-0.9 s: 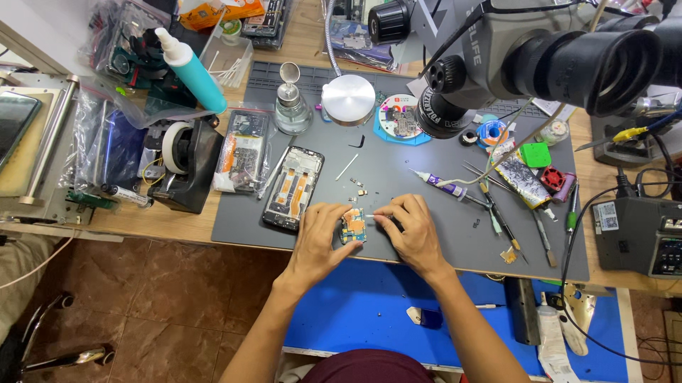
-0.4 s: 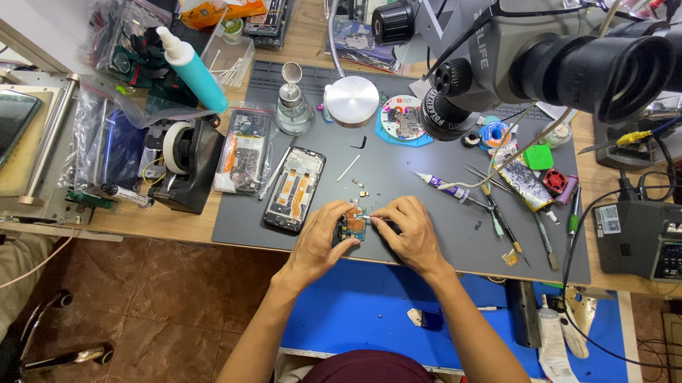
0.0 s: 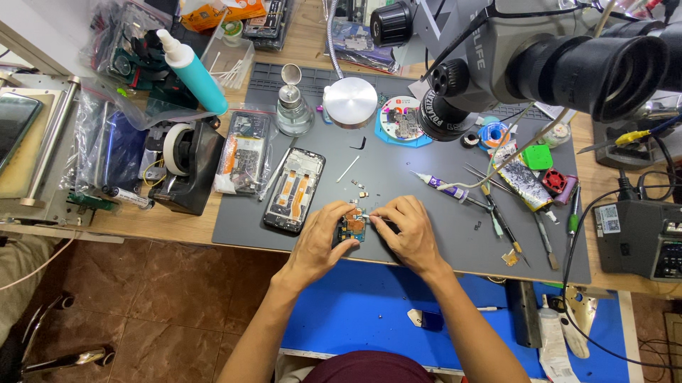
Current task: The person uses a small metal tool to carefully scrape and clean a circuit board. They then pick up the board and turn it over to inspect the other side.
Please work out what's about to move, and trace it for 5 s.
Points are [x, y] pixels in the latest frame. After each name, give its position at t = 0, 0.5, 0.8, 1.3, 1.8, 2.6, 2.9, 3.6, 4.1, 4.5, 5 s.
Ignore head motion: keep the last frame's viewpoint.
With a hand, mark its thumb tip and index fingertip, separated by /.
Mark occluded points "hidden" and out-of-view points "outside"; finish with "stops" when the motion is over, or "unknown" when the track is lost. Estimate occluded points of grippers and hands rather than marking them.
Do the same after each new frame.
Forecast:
small blue circuit board with copper shielding: [353, 226] [352, 225] [352, 226] [353, 226] [352, 226] [353, 225] [353, 226] [353, 227] [352, 226] [351, 222] [360, 196]
left hand: [357, 243]/[355, 207] [356, 243]/[353, 207] [356, 243]/[351, 205] [357, 244]/[351, 204] [357, 243]/[353, 206] [357, 243]/[354, 207] [357, 243]/[354, 208] [357, 242]/[353, 206] [357, 249]/[351, 207] [355, 242]/[347, 201] [368, 222]/[340, 164]
right hand: [371, 217]/[374, 218] [370, 220]/[374, 221] [370, 219]/[374, 220] [371, 218]/[373, 219] [372, 217]/[375, 219] [374, 218]/[377, 220] [372, 216]/[376, 218] [374, 216]/[377, 219] [377, 228]/[377, 226] [383, 225]/[382, 224] [375, 211]/[371, 209]

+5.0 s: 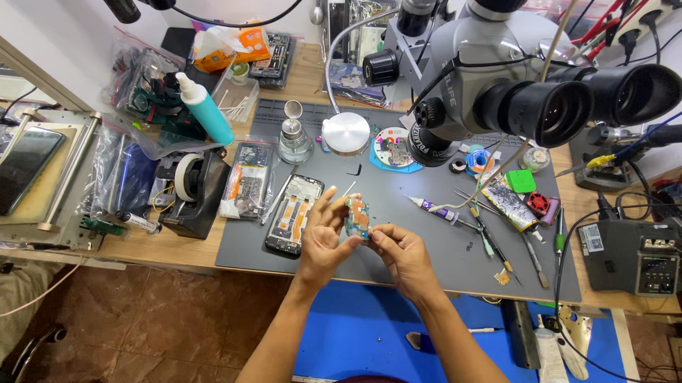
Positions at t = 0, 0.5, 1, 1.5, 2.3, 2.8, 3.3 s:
small blue circuit board with copper shielding: [357, 217] [347, 193] [348, 189] [348, 190] [348, 190] [352, 203] [352, 207]
thin metal scraping tool: [379, 240] [361, 225] [355, 217] [353, 218] [351, 217] [362, 200] [364, 201]
left hand: [365, 240]/[338, 188] [321, 198]/[348, 178] [321, 194]/[349, 172] [322, 195]/[349, 172] [323, 195]/[351, 174] [327, 186]/[364, 188] [331, 184]/[369, 190]
right hand: [372, 232]/[368, 230] [361, 227]/[358, 219] [357, 221]/[353, 218] [354, 222]/[351, 219] [353, 223]/[349, 219] [366, 203]/[363, 199] [365, 205]/[363, 202]

